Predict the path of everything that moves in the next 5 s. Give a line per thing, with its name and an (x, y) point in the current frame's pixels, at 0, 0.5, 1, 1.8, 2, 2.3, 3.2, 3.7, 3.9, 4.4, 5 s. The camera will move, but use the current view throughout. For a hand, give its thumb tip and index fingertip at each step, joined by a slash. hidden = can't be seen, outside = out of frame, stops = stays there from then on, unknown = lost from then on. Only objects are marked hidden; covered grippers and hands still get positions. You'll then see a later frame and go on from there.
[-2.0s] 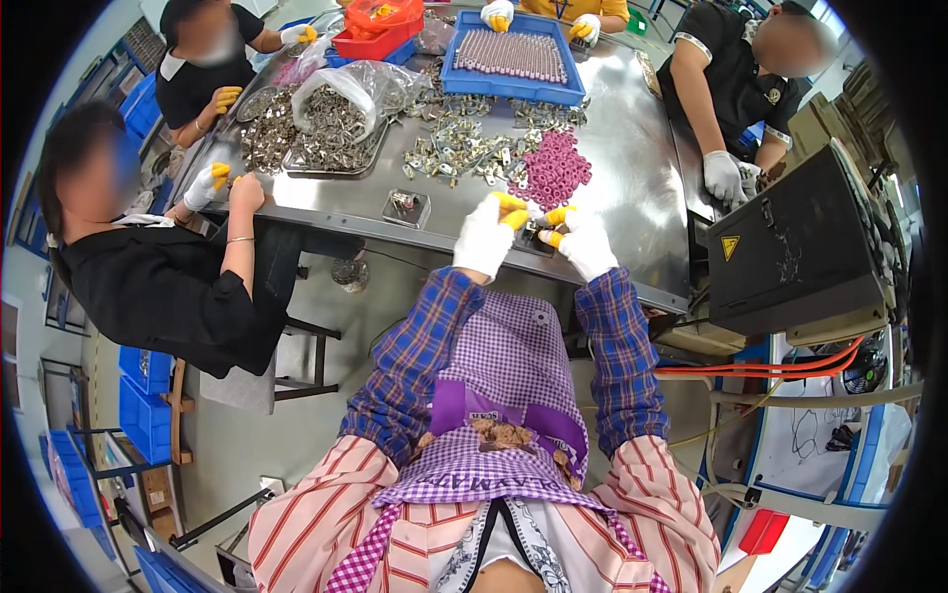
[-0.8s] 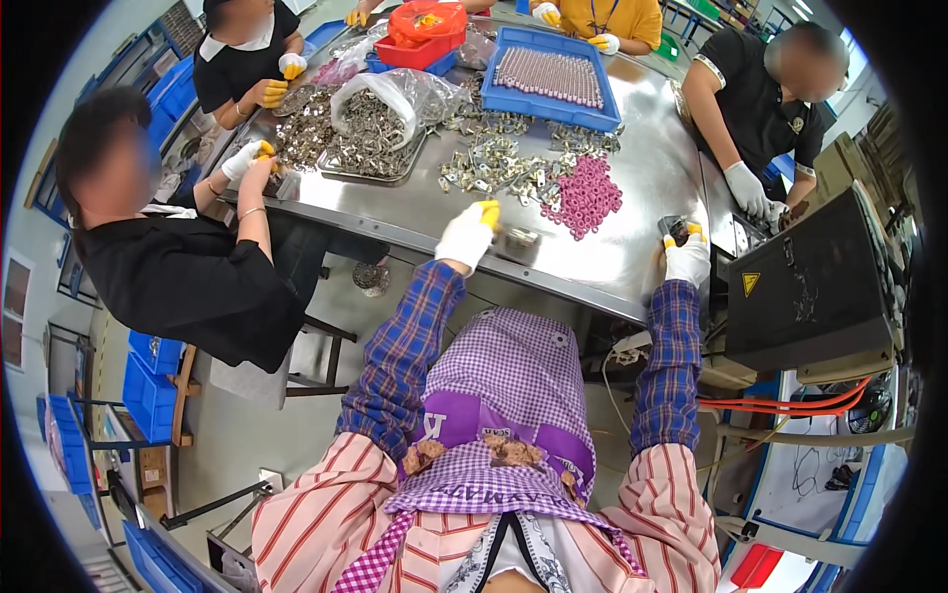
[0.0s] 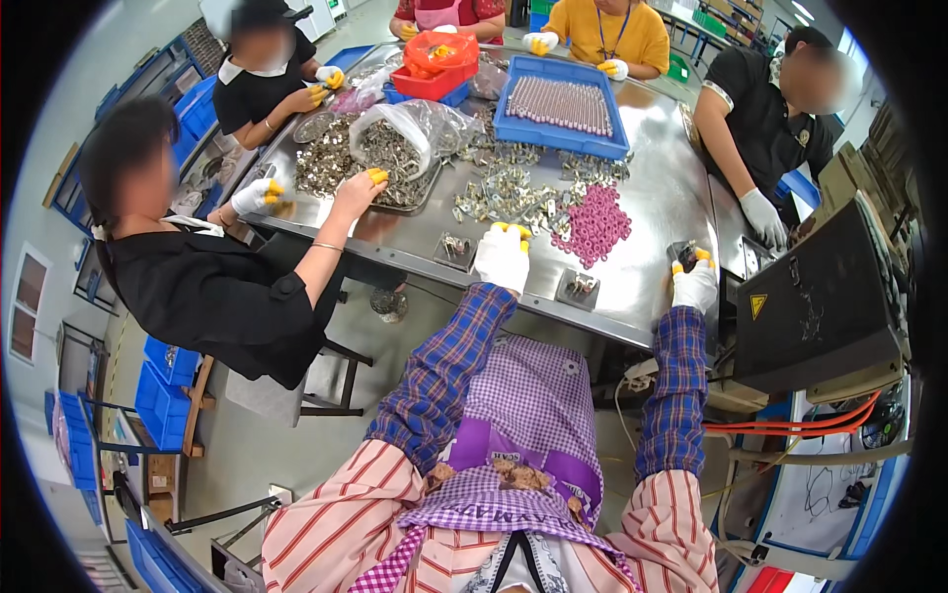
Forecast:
square metal assembly jig: (578, 288) (578, 288) (578, 288) (578, 288) (578, 288) (578, 288) (589, 298) (603, 294) (606, 297) (605, 301) (598, 312)
left hand: (523, 247)/(517, 234) (562, 256)/(563, 247) (593, 249)/(598, 246) (553, 272)/(552, 263) (536, 270)/(535, 261) (541, 286)/(539, 274) (557, 275)/(549, 265) (586, 269)/(578, 264) (591, 270)/(582, 265) (591, 278)/(583, 270) (590, 281)/(584, 271)

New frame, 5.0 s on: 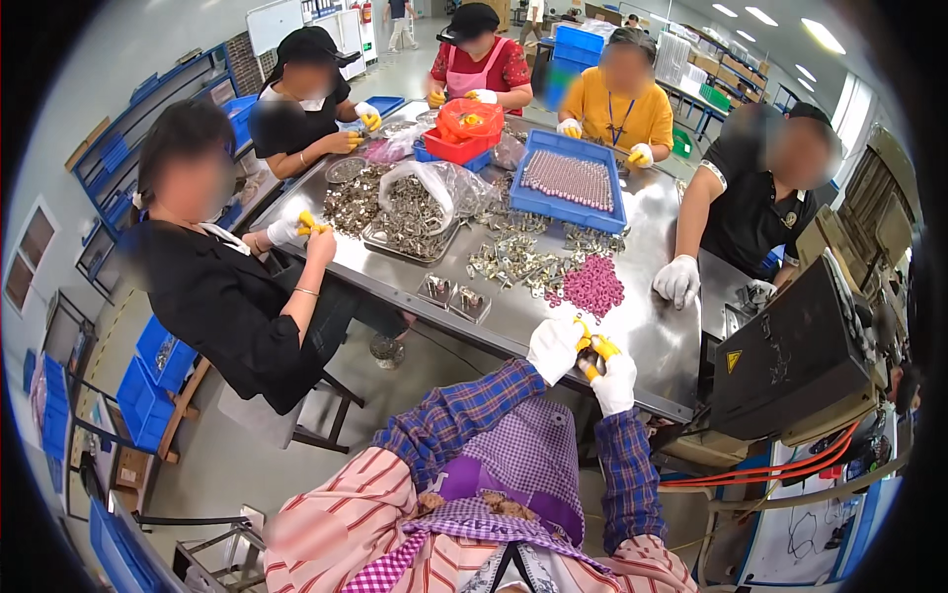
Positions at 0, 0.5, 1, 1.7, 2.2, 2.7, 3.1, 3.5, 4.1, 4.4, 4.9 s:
square metal assembly jig: (590, 360) (658, 333) (676, 318) hidden hidden hidden hidden hidden hidden hidden hidden
square metal assembly jig: (470, 304) (470, 304) (497, 314) (581, 349) (584, 351) (586, 351) (590, 350) (589, 359) (670, 318) (671, 321) (678, 309)
square metal assembly jig: (436, 289) (436, 289) (475, 302) (570, 333) stops
left hand: (583, 340)/(578, 331) (424, 257)/(404, 251) (458, 277)/(441, 275) (503, 278)/(498, 268) (552, 308)/(548, 299) (578, 327)/(572, 318) (580, 329)/(574, 324) (581, 332)/(579, 322) (535, 310)/(533, 297) (530, 284)/(527, 280) (554, 322)/(552, 317)
right hand: (585, 363)/(594, 341) (649, 348)/(665, 334) (673, 327)/(689, 323) (610, 316)/(616, 310) (594, 352)/(597, 343) (591, 351)/(593, 341) (586, 355)/(592, 342) (586, 366)/(592, 346) (664, 326)/(679, 321) (662, 326)/(678, 323) (669, 322)/(684, 315)

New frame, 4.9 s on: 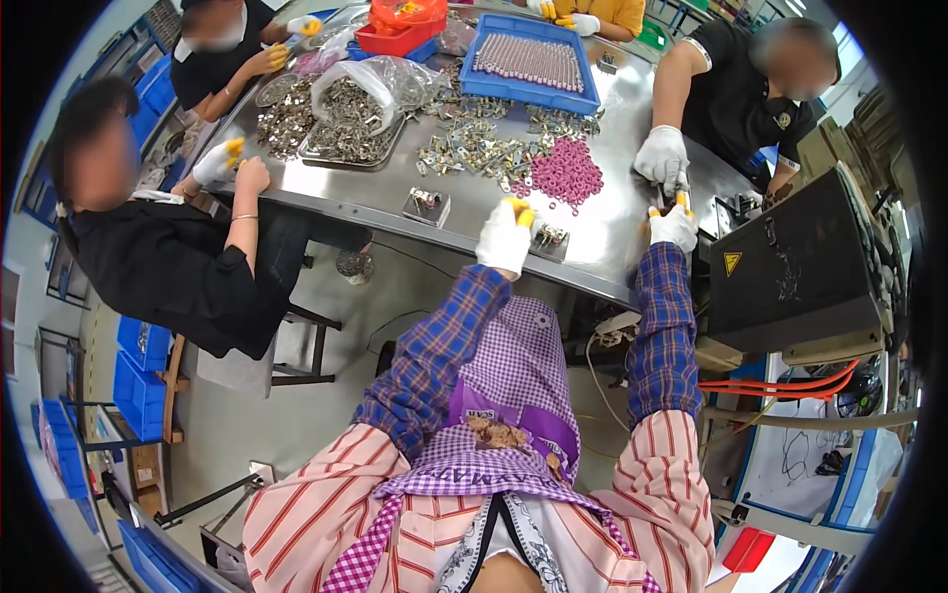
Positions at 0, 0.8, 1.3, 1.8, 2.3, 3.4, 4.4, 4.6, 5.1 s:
square metal assembly jig: (550, 242) (550, 242) (562, 241) (568, 243) (654, 205) (655, 207) hidden hidden hidden
square metal assembly jig: (427, 206) (427, 206) (427, 206) (427, 206) (432, 207) (572, 246) (572, 246) (575, 247) (588, 249)
square metal assembly jig: hidden hidden (385, 195) (385, 195) (399, 198) (539, 240) stops
left hand: (525, 214)/(522, 209) (513, 229)/(509, 215) (547, 215)/(544, 209) (541, 213)/(533, 193) (385, 175)/(369, 174) (507, 212)/(499, 202) (494, 215)/(489, 204) (502, 206)/(496, 194) (572, 228)/(562, 221)
right hand: (656, 211)/(672, 205) (586, 231)/(593, 218) (570, 240)/(572, 226) (573, 258)/(586, 233) (649, 212)/(665, 210) (649, 213)/(668, 212) (596, 225)/(600, 217) (591, 244)/(594, 237) (581, 254)/(587, 240)

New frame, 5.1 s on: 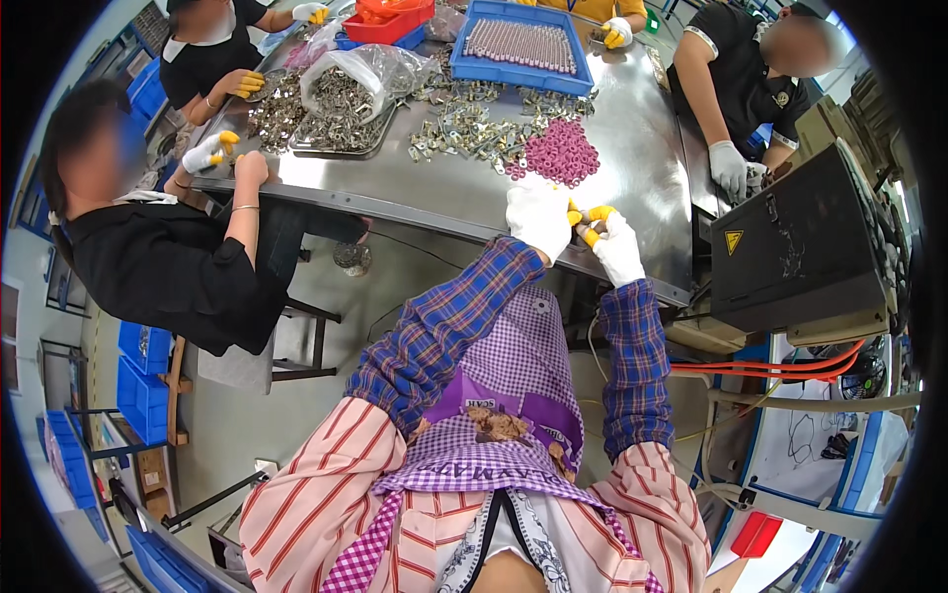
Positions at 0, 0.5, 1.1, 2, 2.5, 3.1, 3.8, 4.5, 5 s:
square metal assembly jig: (585, 231) (617, 213) (650, 185) hidden hidden hidden hidden hidden hidden
square metal assembly jig: (534, 217) (534, 217) (534, 217) (534, 217) (534, 217) (551, 225) (561, 225) (568, 225) (650, 189)
square metal assembly jig: hidden hidden hidden (440, 195) (440, 195) (440, 195) (440, 195) (440, 195) (505, 211)
left hand: (568, 210)/(558, 203) (516, 180)/(508, 173) (490, 179)/(486, 169) (505, 211)/(499, 201) (510, 214)/(503, 201) (508, 211)/(501, 200) (548, 212)/(541, 206) (524, 190)/(514, 169) (479, 178)/(470, 175)
right hand: (579, 237)/(584, 222) (609, 226)/(622, 210) (647, 194)/(665, 195) (604, 190)/(618, 181) (575, 181)/(578, 180) (565, 222)/(569, 211) (562, 230)/(565, 210) (577, 249)/(581, 219) (645, 197)/(664, 191)

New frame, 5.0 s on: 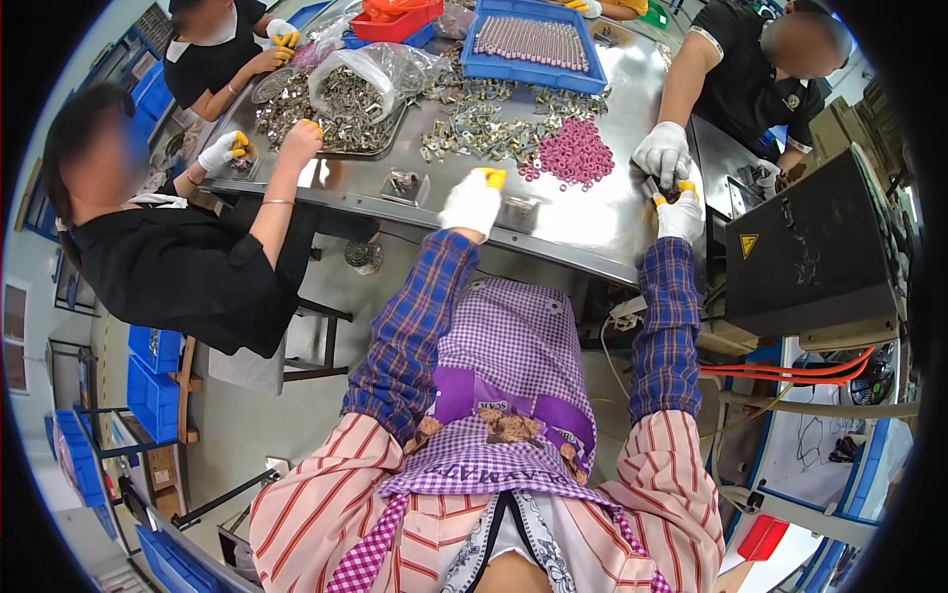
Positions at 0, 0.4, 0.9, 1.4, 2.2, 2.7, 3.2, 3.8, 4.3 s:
square metal assembly jig: (517, 212) (575, 229) (575, 229) (575, 229) (577, 227) (584, 226) (586, 234) (667, 190) (667, 187)
square metal assembly jig: (403, 185) (403, 185) (403, 185) (403, 185) (403, 185) (403, 185) (403, 185) (403, 185) (556, 224)
square metal assembly jig: hidden hidden hidden hidden hidden hidden (374, 181) (389, 183) (517, 210)
left hand: (490, 178)/(480, 175) (513, 155)/(504, 151) (499, 166)/(491, 160) (520, 214)/(513, 202) (519, 218)/(518, 205) (566, 210)/(560, 204) (573, 203)/(568, 191) (369, 152)/(356, 159) (455, 165)/(439, 164)
right hand: (658, 195)/(676, 189) (647, 185)/(668, 173) (607, 190)/(613, 184) (628, 248)/(634, 239) (592, 225)/(594, 214) (585, 225)/(587, 209) (583, 244)/(593, 217) (661, 198)/(680, 194) (665, 196)/(685, 191)

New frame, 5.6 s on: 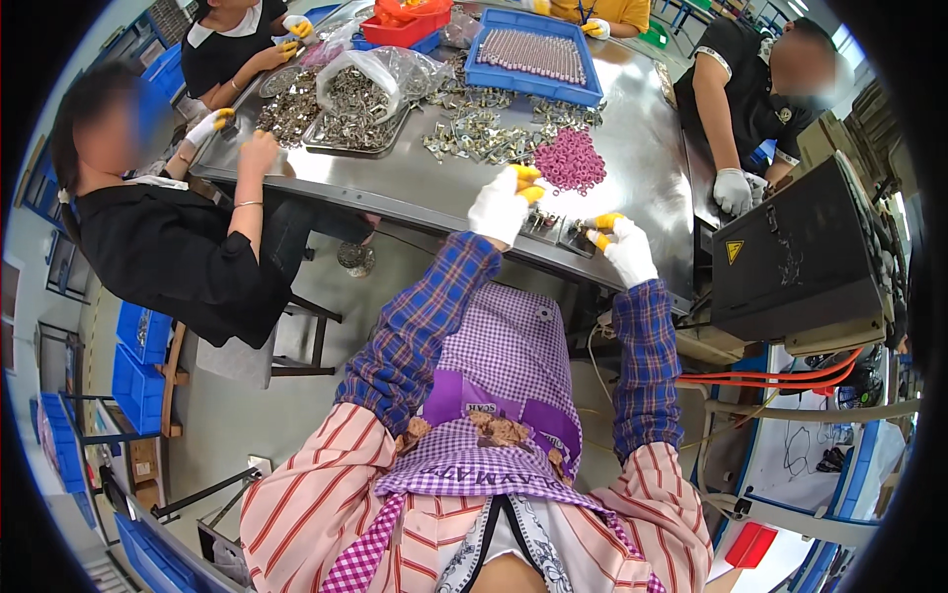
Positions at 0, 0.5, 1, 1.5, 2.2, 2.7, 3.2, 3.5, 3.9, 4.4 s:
square metal assembly jig: (581, 237) (585, 239) (588, 237) (588, 246) (660, 196) hidden hidden hidden hidden hidden
left hand: (532, 191)/(531, 179) (577, 212)/(574, 204) (581, 221)/(577, 215) (577, 217)/(576, 202) (488, 153)/(481, 147) (495, 193)/(497, 179) (475, 196)/(479, 185) (503, 210)/(500, 199) stops
right hand: (594, 237)/(596, 226) (591, 244)/(592, 231) (589, 244)/(590, 227) (588, 254)/(596, 231) (652, 202)/(670, 200) (584, 198)/(592, 184) (586, 210)/(593, 209) (593, 188)/(596, 187) (586, 233)/(592, 225) (557, 231)/(560, 217)

